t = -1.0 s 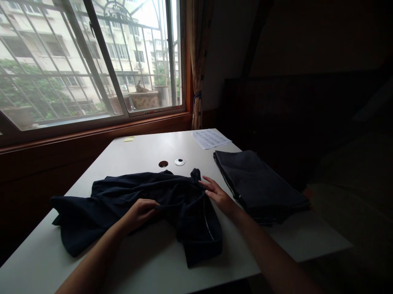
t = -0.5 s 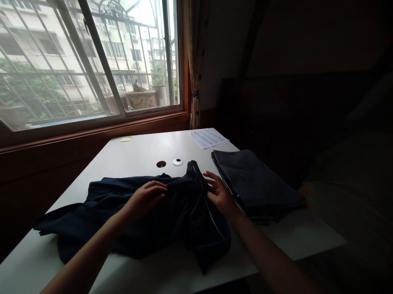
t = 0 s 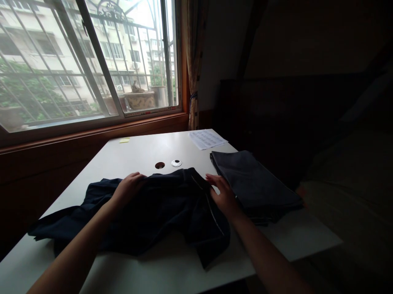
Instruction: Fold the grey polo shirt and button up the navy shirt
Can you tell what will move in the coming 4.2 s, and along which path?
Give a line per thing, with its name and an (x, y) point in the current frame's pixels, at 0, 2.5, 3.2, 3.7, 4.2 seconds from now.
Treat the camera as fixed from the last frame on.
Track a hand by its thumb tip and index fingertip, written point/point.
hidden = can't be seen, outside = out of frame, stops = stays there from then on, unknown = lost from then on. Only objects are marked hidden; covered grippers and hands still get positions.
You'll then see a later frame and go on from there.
navy button-up shirt: (141, 214) hidden (146, 212) (142, 189) (165, 231)

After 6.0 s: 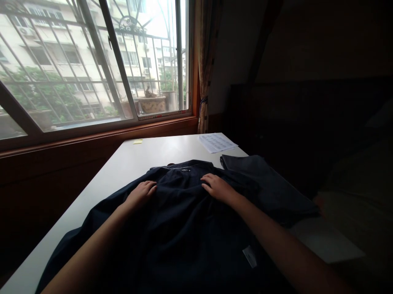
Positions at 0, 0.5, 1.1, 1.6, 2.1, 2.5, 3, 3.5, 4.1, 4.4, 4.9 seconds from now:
navy button-up shirt: (175, 231) (162, 232) (158, 230) (168, 231) (175, 232) (172, 233) (168, 231) stops
left hand: (157, 188)/(158, 184) (126, 186)/(120, 183) unknown
right hand: (204, 185)/(201, 181) (183, 184)/(181, 177) (210, 186)/(212, 180) (213, 180)/(217, 181) (210, 196)/(213, 197) (199, 182)/(198, 181) (181, 185)/(176, 172) (188, 176)/(182, 171) (184, 173)/(183, 175) (181, 183)/(177, 174) (178, 183)/(174, 184)

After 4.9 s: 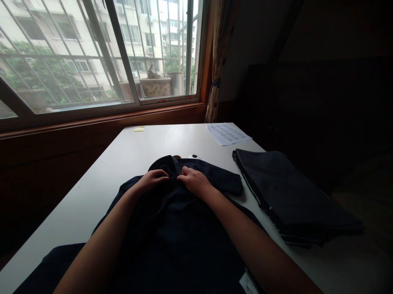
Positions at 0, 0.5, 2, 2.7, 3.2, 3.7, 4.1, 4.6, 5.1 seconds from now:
left hand: (169, 178)/(169, 178) (177, 174)/(177, 174) (168, 171)/(170, 174) (172, 172)/(171, 178) (172, 184)/(176, 172) (178, 178)/(179, 177) (183, 181)/(182, 181) (182, 181)/(182, 182) (185, 184)/(183, 184)
right hand: (183, 179)/(178, 180) (187, 169)/(184, 168) (201, 202)/(196, 195) (175, 188)/(179, 180) (185, 176)/(184, 177) (189, 178)/(187, 173) (189, 177)/(189, 172) (188, 181)/(186, 177) (187, 182)/(185, 178)

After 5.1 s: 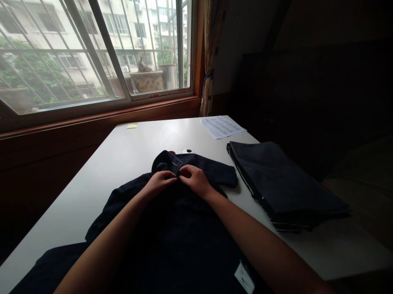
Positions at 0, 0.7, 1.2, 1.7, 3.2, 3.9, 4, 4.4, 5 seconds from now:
right hand: (181, 177)/(179, 173) (194, 164)/(193, 160) (180, 176)/(179, 170) (180, 175)/(179, 171) (179, 180)/(176, 178) stops

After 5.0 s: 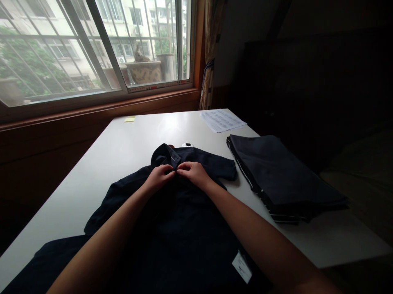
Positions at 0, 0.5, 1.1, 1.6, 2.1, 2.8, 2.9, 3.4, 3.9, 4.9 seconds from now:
left hand: (175, 173)/(175, 171) (175, 173)/(176, 172) (174, 173)/(176, 172) (177, 175)/(179, 173) (176, 170)/(176, 169) (169, 160)/(170, 159) (170, 159)/(170, 158) (170, 182)/(172, 179) (168, 181)/(169, 181) (169, 179)/(167, 178)
right hand: (178, 171)/(176, 170) (178, 171)/(177, 171) (178, 171)/(177, 170) (181, 171)/(177, 169) (187, 165)/(181, 163) (184, 186)/(185, 176) (183, 185)/(184, 175) (188, 181)/(186, 181) (175, 174)/(174, 174) (173, 178)/(171, 176)

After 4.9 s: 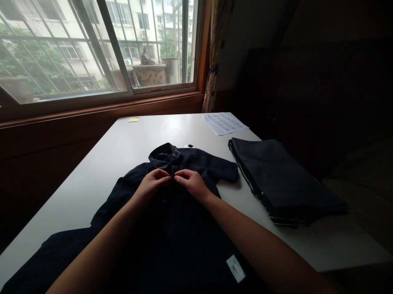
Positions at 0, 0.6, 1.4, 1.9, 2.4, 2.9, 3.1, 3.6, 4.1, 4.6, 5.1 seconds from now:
right hand: (176, 177)/(173, 175) (175, 179)/(173, 178) (174, 180)/(173, 178) (174, 182)/(172, 179) (174, 182)/(172, 178) (175, 179)/(173, 177) (175, 179)/(173, 177) (175, 181)/(172, 177) (175, 182)/(173, 179) (179, 176)/(175, 176) (184, 178)/(178, 172)

